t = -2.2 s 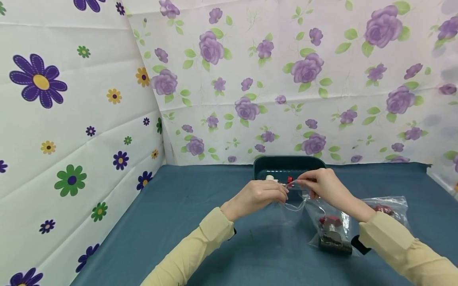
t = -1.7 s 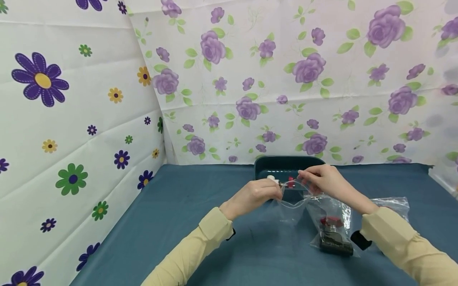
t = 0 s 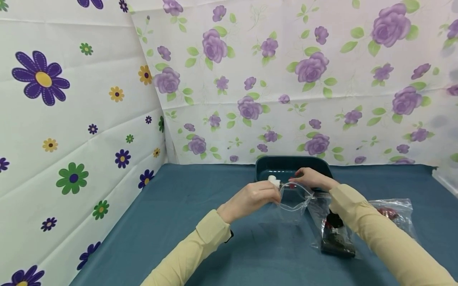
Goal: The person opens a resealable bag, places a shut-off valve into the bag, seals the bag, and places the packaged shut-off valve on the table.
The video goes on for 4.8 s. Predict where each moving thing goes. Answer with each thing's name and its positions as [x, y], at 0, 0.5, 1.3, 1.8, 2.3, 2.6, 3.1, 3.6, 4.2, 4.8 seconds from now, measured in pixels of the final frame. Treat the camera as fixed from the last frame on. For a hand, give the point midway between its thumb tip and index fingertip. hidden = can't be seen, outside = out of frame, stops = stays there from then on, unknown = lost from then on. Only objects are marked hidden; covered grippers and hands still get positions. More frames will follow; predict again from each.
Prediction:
white shut-off valve with red handwheel: [283, 184] [283, 184] [282, 181] [285, 177] [292, 169] [295, 165] [294, 159] [293, 150] [295, 165] [297, 175]
right hand: [288, 177] [286, 181] [283, 179] [284, 171] [290, 162] [295, 157] [296, 153] [300, 147] [307, 158] [304, 166]

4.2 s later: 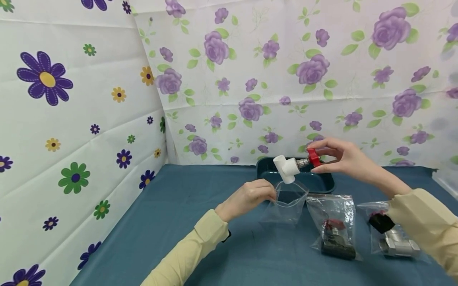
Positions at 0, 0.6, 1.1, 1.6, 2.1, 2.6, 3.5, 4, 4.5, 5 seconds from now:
clear resealable plastic bag: [287, 204] [287, 206] [288, 208] [288, 210] [287, 212] [286, 216] [286, 218] [287, 218] [286, 216] [288, 211]
white shut-off valve with red handwheel: [297, 165] [299, 176] [300, 186] [297, 194] [297, 201] [294, 209] [293, 216] stops
left hand: [271, 200] [270, 197] [272, 197] [274, 197] [275, 199] [276, 205] [277, 211] [278, 212] [278, 212] [278, 205]
right hand: [307, 159] [305, 167] [300, 179] [292, 189] [290, 195] [286, 203] [286, 206] [297, 210] [297, 201] [299, 193]

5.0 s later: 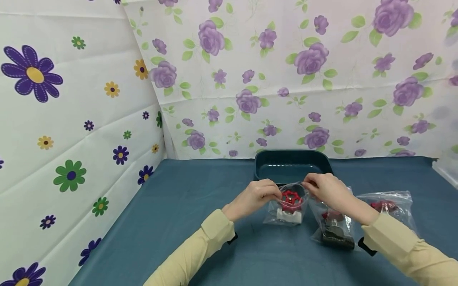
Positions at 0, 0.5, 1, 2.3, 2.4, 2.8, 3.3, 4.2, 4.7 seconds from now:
left hand: [276, 199] [275, 192] [271, 188] [270, 181] [269, 180] [267, 186] stops
right hand: [298, 186] [300, 184] [299, 182] [300, 187] [301, 187] [301, 187] [302, 187] [294, 184] [278, 185]

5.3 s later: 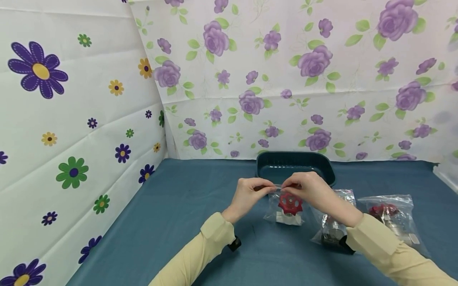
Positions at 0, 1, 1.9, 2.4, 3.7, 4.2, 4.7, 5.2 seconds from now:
right hand: [278, 188] [278, 187] [284, 190] [284, 190] [290, 189] [293, 188] [296, 190] [296, 189]

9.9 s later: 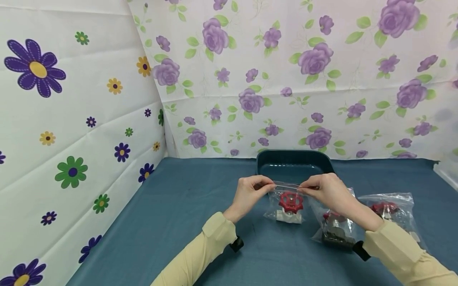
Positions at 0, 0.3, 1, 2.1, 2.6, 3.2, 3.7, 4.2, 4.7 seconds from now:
right hand: [294, 190] [292, 189] [291, 189] [300, 192] [298, 189] [297, 188] [302, 189] stops

